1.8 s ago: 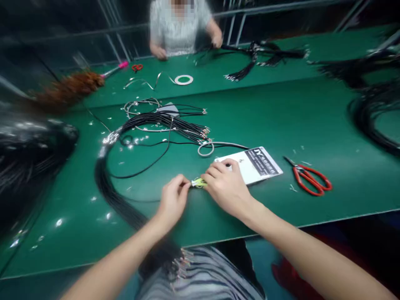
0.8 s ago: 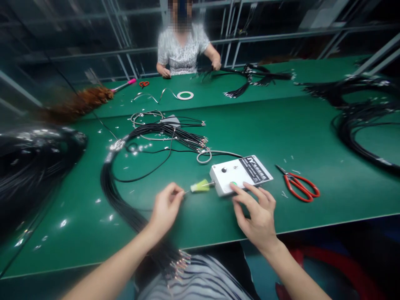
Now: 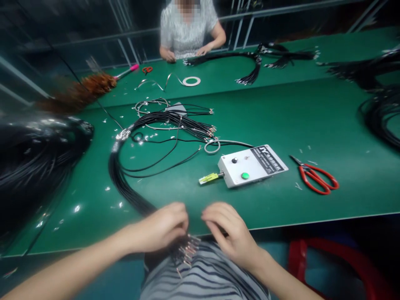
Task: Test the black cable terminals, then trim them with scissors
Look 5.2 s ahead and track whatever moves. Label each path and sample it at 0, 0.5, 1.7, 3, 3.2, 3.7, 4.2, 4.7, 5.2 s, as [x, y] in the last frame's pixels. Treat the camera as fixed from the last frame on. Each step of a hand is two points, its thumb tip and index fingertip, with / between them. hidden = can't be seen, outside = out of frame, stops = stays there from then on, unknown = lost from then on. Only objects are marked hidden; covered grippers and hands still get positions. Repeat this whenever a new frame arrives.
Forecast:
thin black cable: hidden [143, 210] [141, 195] [143, 198] [144, 198] [144, 194] [145, 190] stops
yellow-green clip: [209, 178] [209, 178] [209, 178] [209, 178] [209, 178] [202, 170] [202, 172] [203, 171] [206, 172]
left hand: [186, 230]/[185, 238] [180, 233]/[182, 234] [194, 197]/[193, 202] [190, 189]/[192, 195] [191, 185]/[191, 190] [190, 179]/[192, 183] [191, 172]/[193, 177] stops
right hand: [212, 222]/[203, 220] [211, 219]/[201, 216] [197, 195]/[196, 195] [227, 185]/[225, 181] [226, 178]/[227, 175] [208, 174]/[209, 173] [210, 168]/[210, 171] [212, 168]/[212, 172] [249, 177]/[245, 172]

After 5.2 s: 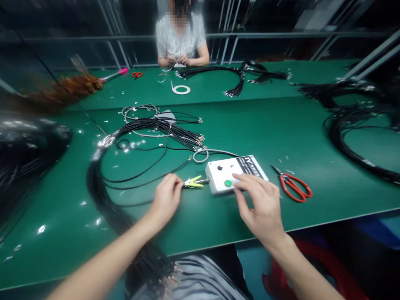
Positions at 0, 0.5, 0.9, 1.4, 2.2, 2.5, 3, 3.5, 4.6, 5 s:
thin black cable: [130, 205] [124, 215] [115, 181] [135, 177] stops
thin black cable: hidden hidden hidden [124, 227] [124, 215] stops
left hand: [181, 182]/[183, 187] [173, 185]/[176, 190] [148, 135]/[150, 132] [168, 253]/[169, 261] [178, 219]/[179, 224] [178, 219]/[180, 224] [176, 219]/[178, 226] [176, 219]/[178, 226] [177, 220]/[177, 225] [187, 216]/[187, 217]
right hand: [235, 188]/[231, 184] [231, 197]/[228, 196] [215, 219]/[210, 215] [212, 222]/[207, 219] [194, 216]/[192, 212] [192, 214]/[187, 217] [191, 214]/[188, 216] [190, 212]/[187, 216] [183, 215]/[184, 214] [182, 216]/[182, 216]

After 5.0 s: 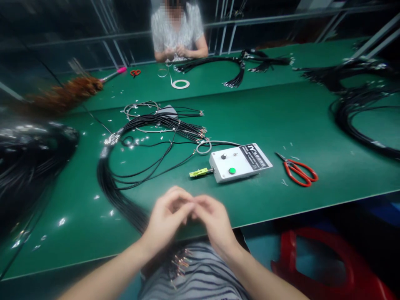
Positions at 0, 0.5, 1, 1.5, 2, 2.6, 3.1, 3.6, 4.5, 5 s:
left hand: [196, 202]/[195, 204] [184, 196]/[182, 200] [183, 199]/[182, 201] [180, 196]/[178, 199] [182, 197]/[178, 192] [185, 201]/[184, 208] [184, 199]/[181, 207] [183, 199]/[181, 198] [186, 195]/[185, 199] [186, 193]/[183, 199]
right hand: [190, 203]/[190, 203] [194, 197]/[193, 195] [185, 199]/[186, 198] [183, 204]/[184, 198] [182, 196]/[181, 196] [184, 194]/[185, 194] [185, 199]/[184, 192] [184, 196]/[183, 199] [193, 196]/[191, 200] [190, 199]/[188, 194]

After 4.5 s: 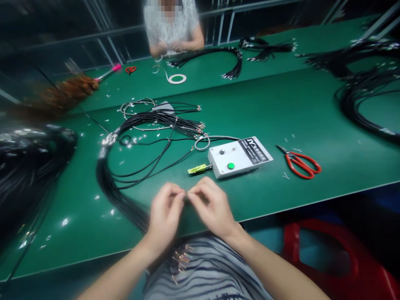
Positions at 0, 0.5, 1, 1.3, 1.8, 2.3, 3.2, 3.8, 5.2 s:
thin black cable: [135, 204] [133, 204] [137, 203] [137, 204] [136, 202] [135, 197] [136, 196] [135, 205] [142, 178]
left hand: [184, 192]/[183, 196] [184, 190]/[181, 196] [187, 191]/[189, 194] [187, 192]/[190, 196] [182, 175]/[184, 178] [184, 170]/[185, 174] [186, 170]/[187, 173] [181, 173]/[180, 177] [179, 200]/[185, 205]
right hand: [191, 194]/[189, 198] [187, 196]/[186, 192] [204, 188]/[202, 190] [192, 192]/[193, 194] [203, 172]/[199, 165] [203, 165]/[201, 168] [211, 168]/[207, 162] [237, 176]/[233, 170] [190, 192]/[187, 194]

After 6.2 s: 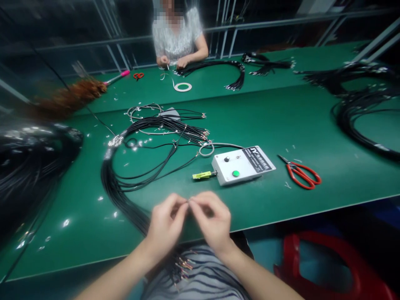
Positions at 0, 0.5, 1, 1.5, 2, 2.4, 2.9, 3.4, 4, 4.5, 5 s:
thin black cable: [136, 208] [136, 208] [137, 208] [137, 208] [138, 208] [140, 209] [141, 206] [142, 204] [144, 199] [145, 199] [142, 209]
left hand: [188, 205]/[189, 209] [190, 203]/[188, 209] [189, 201]/[185, 207] [189, 200]/[185, 205] [189, 200]/[188, 190] [190, 196]/[190, 197] [191, 195]/[191, 200] [191, 182]/[189, 187] [192, 176]/[190, 180] [192, 176]/[192, 181] [187, 179]/[187, 183]
right hand: [192, 202]/[191, 204] [189, 199]/[190, 200] [198, 200]/[190, 199] [193, 198]/[195, 195] [188, 197]/[185, 198] [191, 196]/[192, 201] [195, 199]/[194, 193] [209, 178]/[205, 172] [210, 172]/[205, 173] [227, 176]/[220, 169] [242, 185]/[239, 187]

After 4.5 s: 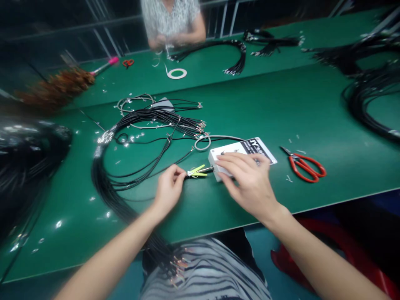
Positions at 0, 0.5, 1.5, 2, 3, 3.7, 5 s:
thin black cable: [134, 200] [131, 211] [130, 208] [131, 203] [133, 205] [116, 166] [132, 178]
left hand: [186, 173]/[185, 178] [180, 176]/[180, 181] [183, 179]/[181, 183] [185, 175]/[185, 179] [184, 175]/[185, 179] [148, 116]/[142, 116] [175, 217]/[182, 221]
right hand: [222, 173]/[215, 166] [239, 182]/[235, 184] [203, 172]/[196, 167] [202, 169]/[204, 173] [239, 184]/[235, 185] [226, 206]/[218, 203] [184, 211]/[186, 216]

